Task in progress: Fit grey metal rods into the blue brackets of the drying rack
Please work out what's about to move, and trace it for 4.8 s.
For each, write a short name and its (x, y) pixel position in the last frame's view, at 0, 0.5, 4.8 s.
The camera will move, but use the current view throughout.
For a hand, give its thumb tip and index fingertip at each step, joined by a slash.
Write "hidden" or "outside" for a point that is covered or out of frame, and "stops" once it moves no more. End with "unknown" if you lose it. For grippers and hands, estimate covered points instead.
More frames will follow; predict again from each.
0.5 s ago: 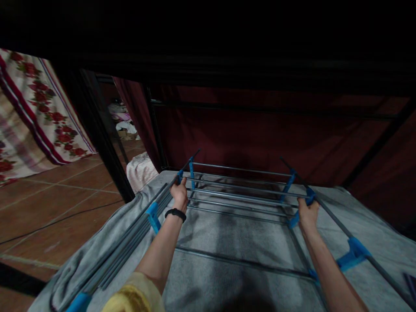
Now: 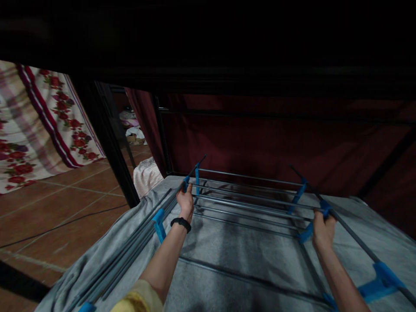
left hand: (190, 184)/(187, 180) (188, 191)/(186, 182) outside

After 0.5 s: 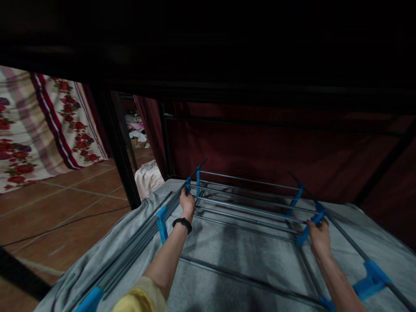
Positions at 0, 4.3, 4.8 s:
grey metal rod: hidden (114, 234) (155, 270)
left hand: (190, 194)/(188, 185) outside unknown

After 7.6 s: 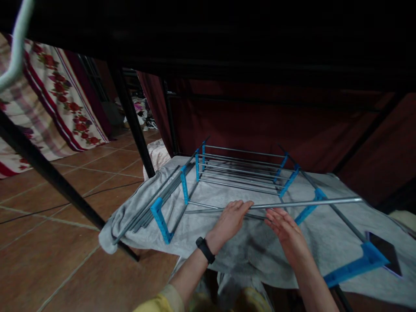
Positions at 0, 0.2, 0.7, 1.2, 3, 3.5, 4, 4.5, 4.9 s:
grey metal rod: (289, 205) (253, 211) (242, 217) (236, 219) (225, 214) (223, 217) (230, 216) (239, 222) (241, 221)
left hand: (244, 213)/(254, 204) (237, 216)/(249, 209) (219, 218)/(227, 215) (196, 217)/(201, 216) unknown
right hand: (278, 217)/(276, 210) (279, 216)/(277, 211) (275, 220)/(275, 221) (282, 225)/(283, 227) (290, 213)/(294, 223) (282, 219)/(287, 224) (284, 221)/(288, 228) (287, 231)/(290, 233) (288, 229)/(290, 229)

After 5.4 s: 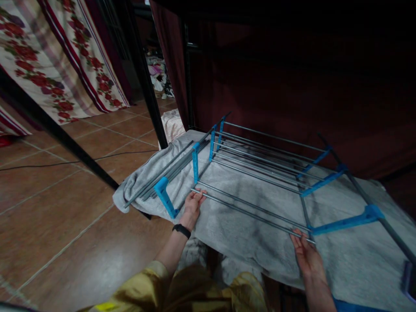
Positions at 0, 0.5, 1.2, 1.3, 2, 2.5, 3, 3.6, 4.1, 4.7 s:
grey metal rod: (247, 213) (248, 213) (249, 214) (250, 214) (248, 212) (251, 210) (238, 190) (228, 150) (263, 164) (239, 196)
left hand: (203, 192)/(200, 191) (209, 192)/(205, 195) (214, 194)/(210, 194) (214, 193)/(210, 194) (217, 194)/(212, 193) (228, 194)/(222, 191) (247, 193)/(242, 189) (246, 185)/(244, 178) (244, 184)/(246, 178) (227, 197)/(231, 196)
right hand: (300, 236)/(303, 236) (297, 234)/(299, 235) (294, 236)/(297, 236) (293, 235)/(296, 236) (293, 235)/(295, 235) (295, 239)/(297, 237) (283, 235)/(287, 232) unknown

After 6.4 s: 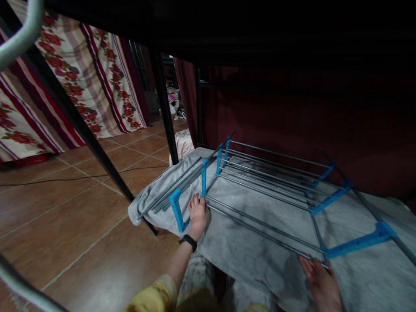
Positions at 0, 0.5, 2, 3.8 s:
left hand: (204, 208)/(207, 203) (203, 203)/(198, 198) (207, 204)/(199, 204) (202, 203)/(196, 202)

